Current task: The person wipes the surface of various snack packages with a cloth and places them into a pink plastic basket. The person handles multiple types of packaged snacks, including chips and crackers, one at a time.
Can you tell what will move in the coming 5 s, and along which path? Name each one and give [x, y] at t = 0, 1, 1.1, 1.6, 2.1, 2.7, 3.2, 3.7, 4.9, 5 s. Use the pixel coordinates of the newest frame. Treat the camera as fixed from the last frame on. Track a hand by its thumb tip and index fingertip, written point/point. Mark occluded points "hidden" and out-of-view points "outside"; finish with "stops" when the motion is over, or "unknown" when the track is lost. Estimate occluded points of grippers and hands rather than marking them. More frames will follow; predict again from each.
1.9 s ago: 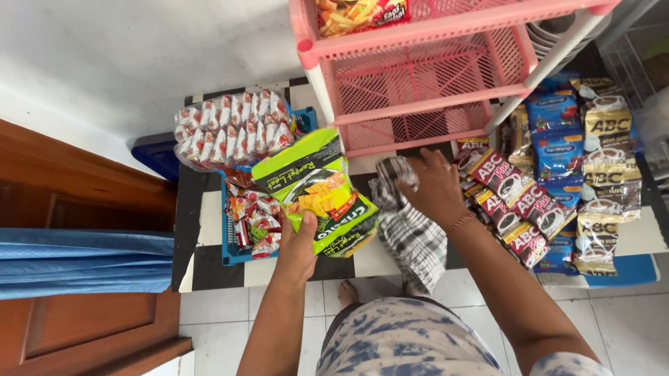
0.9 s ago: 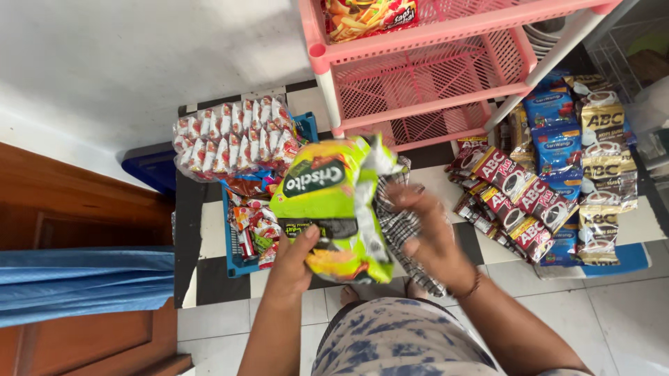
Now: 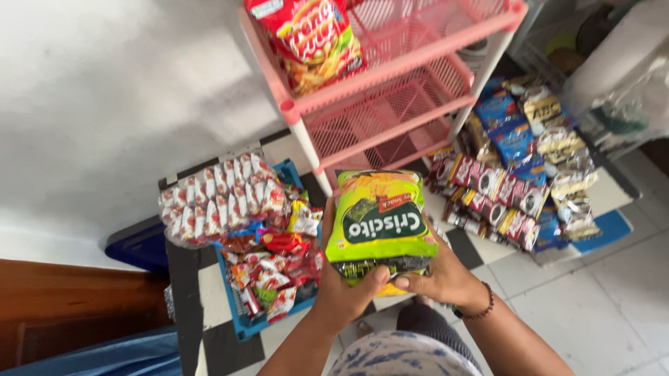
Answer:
bunch of green Criscito chip bags: [380, 225] outside outside outside outside [412, 8] stops
left hand: [387, 272]/[332, 201] [467, 63]/[447, 2] [462, 70]/[450, 10] [461, 49]/outside [465, 53]/outside [458, 60]/outside [453, 60]/outside [446, 72]/[420, 12] [416, 177]/[388, 143] [402, 197]/[370, 168]
right hand: [400, 286]/[397, 217] outside outside [447, 19]/outside [467, 12]/outside [462, 13]/outside [442, 32]/outside [436, 45]/outside [459, 75]/[463, 42] [454, 93]/[458, 54]

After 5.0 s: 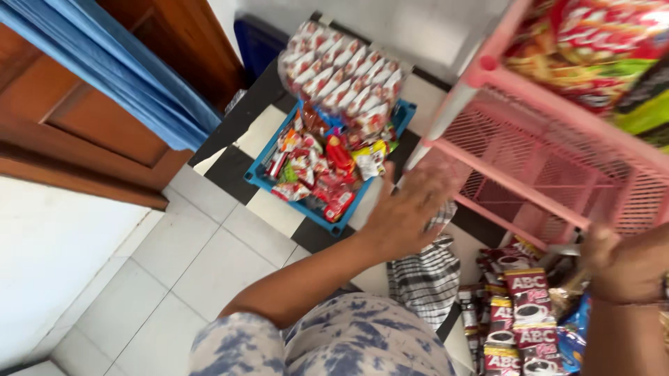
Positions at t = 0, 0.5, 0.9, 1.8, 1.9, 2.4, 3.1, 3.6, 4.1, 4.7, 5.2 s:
black and white checkered cloth: [424, 274] [424, 274] [424, 274] [424, 274] [424, 274] [465, 294] [372, 261] [379, 262] [423, 251] [436, 259] [457, 263]
clear multipack of white and red snacks: [342, 75] [342, 75] [342, 75] [312, 155] [316, 154] [375, 226] [419, 276] [424, 275] [389, 259] [388, 253] [412, 248]
left hand: [443, 228]/[451, 181] [287, 189]/[267, 154] [271, 124]/[251, 95] [268, 140]/[282, 139] [268, 142]/[283, 138] [330, 212]/[340, 205] [357, 297]/[352, 282] [364, 287]/[348, 261] [380, 323]/[390, 303] [383, 308]/[393, 290] [389, 295]/[407, 276]
right hand: [598, 213]/[653, 190] [343, 156]/[343, 139] [342, 113]/[388, 84] [384, 198]/[413, 175] [404, 221]/[437, 198] [490, 281]/[505, 282] [381, 289]/[372, 267] [371, 289]/[378, 266] [401, 249]/[410, 227] [432, 258]/[438, 240] [471, 257]/[487, 254]

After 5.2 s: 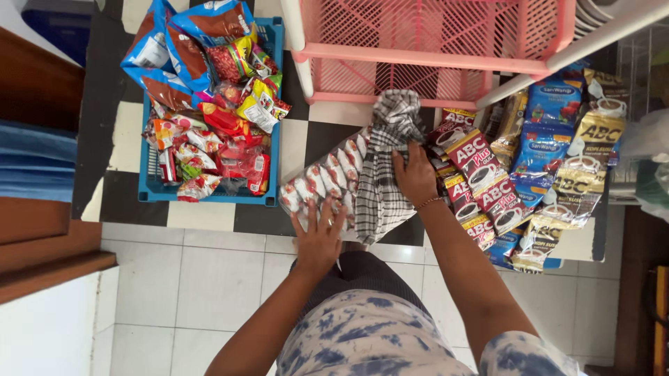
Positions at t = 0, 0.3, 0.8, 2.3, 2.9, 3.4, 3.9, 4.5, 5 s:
black and white checkered cloth: [387, 167] [419, 169] [334, 198] [376, 168] [377, 136] [370, 158] [323, 242] [356, 161] [374, 192]
clear multipack of white and red snacks: [337, 178] [343, 170] [372, 169] [331, 174] [338, 196] [308, 181] [263, 143] [253, 174] [254, 134]
left hand: [338, 235]/[343, 209] [328, 222]/[337, 202] [318, 218]/[323, 215] [344, 201]/[297, 159] [339, 234]/[317, 186] [307, 214]/[263, 182] [298, 205]/[233, 193] [250, 234]/[217, 196] [267, 235]/[213, 184]
right hand: [394, 154]/[409, 143] [445, 146]/[453, 139] [341, 218]/[336, 189] [350, 203]/[355, 185] [367, 165]/[373, 147] [373, 182]/[370, 174] [356, 211]/[328, 203] [374, 168]/[383, 159] [338, 220]/[316, 201]

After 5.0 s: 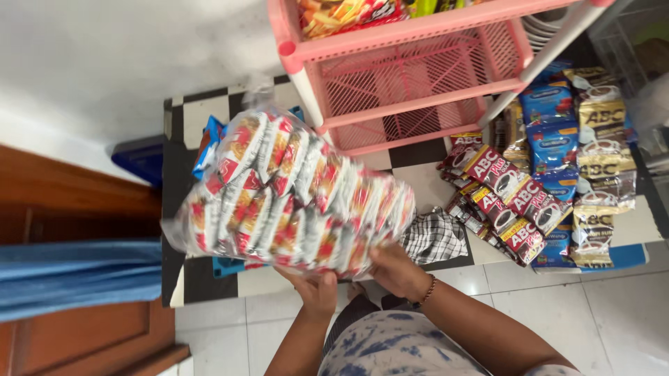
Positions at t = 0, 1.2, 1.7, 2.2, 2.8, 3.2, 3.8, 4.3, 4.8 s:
black and white checkered cloth: [434, 236] [434, 236] [434, 236] [434, 236] [434, 236] [434, 236] [388, 223] [334, 221] [346, 218]
clear multipack of white and red snacks: [293, 198] [410, 75] [408, 81] [413, 72] stops
small red cracker packet: hidden [274, 198] [274, 198] [274, 198] [274, 198] [272, 220] [279, 241] hidden hidden
left hand: [321, 273]/[271, 244] [369, 72]/[344, 50] [382, 87]/[368, 58] [333, 202]/[327, 185] [229, 255]/[220, 243] [238, 240]/[238, 226] [250, 228]/[267, 223] [312, 221]/[320, 207] [330, 207]/[344, 201]
right hand: [376, 250]/[355, 241] [476, 22]/[468, 30] [444, 57]/[449, 46] [374, 165]/[368, 145] [268, 212]/[261, 188] [256, 238]/[259, 213] [380, 216]/[378, 198] [314, 208]/[309, 185] [337, 209]/[336, 185]

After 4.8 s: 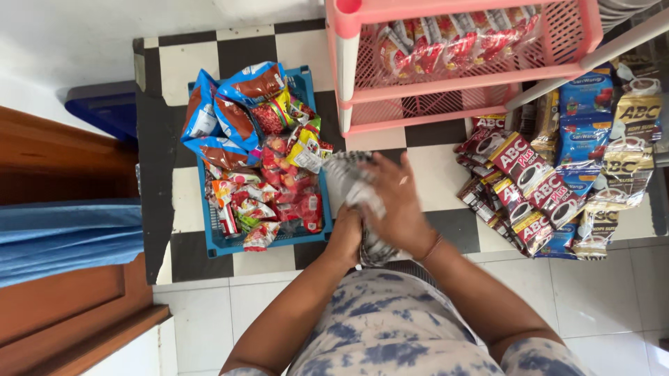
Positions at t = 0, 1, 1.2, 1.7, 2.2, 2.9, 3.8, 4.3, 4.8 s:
black and white checkered cloth: [358, 198] [399, 209] [414, 172] [384, 204] [393, 196] stops
small red cracker packet: hidden [367, 177] [369, 177] [341, 187] [364, 182] [354, 61] [348, 52] stops
yellow and white snack packet: [307, 150] [307, 150] [307, 150] [307, 150] [307, 150] [307, 150] [313, 151] [323, 148] [323, 148]
left hand: [356, 195]/[369, 187] [365, 173]/[359, 158] [373, 171]/[364, 159] [329, 174]/[334, 162] [360, 183]/[352, 167] [334, 216]/[326, 198] [300, 199]/[294, 183] [298, 208]/[293, 195] [300, 208]/[283, 189]
right hand: [368, 200]/[370, 173] [407, 187]/[404, 201] [423, 174]/[428, 160] [410, 216]/[396, 193] [376, 202]/[374, 173] [346, 51]/[351, 43] [310, 160]/[316, 133] [311, 212]/[306, 185] [320, 178]/[321, 178]

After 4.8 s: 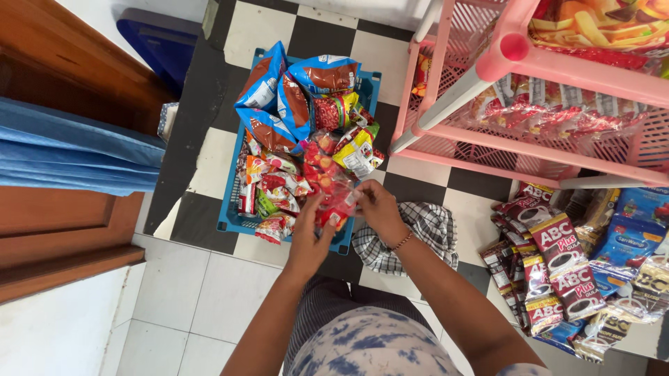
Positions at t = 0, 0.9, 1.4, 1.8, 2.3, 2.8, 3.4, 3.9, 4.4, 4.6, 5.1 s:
black and white checkered cloth: [418, 236] [418, 236] [418, 236] [418, 236] [418, 236] [418, 236] [415, 244] [420, 231] [392, 235] [419, 224] [466, 231]
clear bag of red cracker packets: [330, 186] [338, 200] [340, 201] [349, 208] [337, 210] [337, 202] stops
small red cracker packet: hidden hidden hidden hidden hidden [374, 229] [374, 244] [385, 235] [396, 226] [400, 222] [408, 229]
left hand: [332, 219]/[321, 193] [322, 223]/[316, 200] [338, 235]/[324, 203] [328, 258]/[328, 217] [333, 244]/[313, 207] [322, 244]/[316, 223] [365, 231]/[373, 222] [409, 236]/[424, 232] [389, 228]/[406, 223] [400, 234]/[407, 222] [400, 220]/[404, 212]
right hand: [356, 192]/[356, 193] [381, 202]/[381, 194] [358, 228]/[366, 206] [404, 256]/[417, 217] [372, 246]/[373, 217] [376, 249]/[384, 220] [423, 255]/[427, 227] [434, 226]/[429, 219] [414, 290]/[405, 249] [433, 245]/[424, 225] [447, 247]/[451, 234]

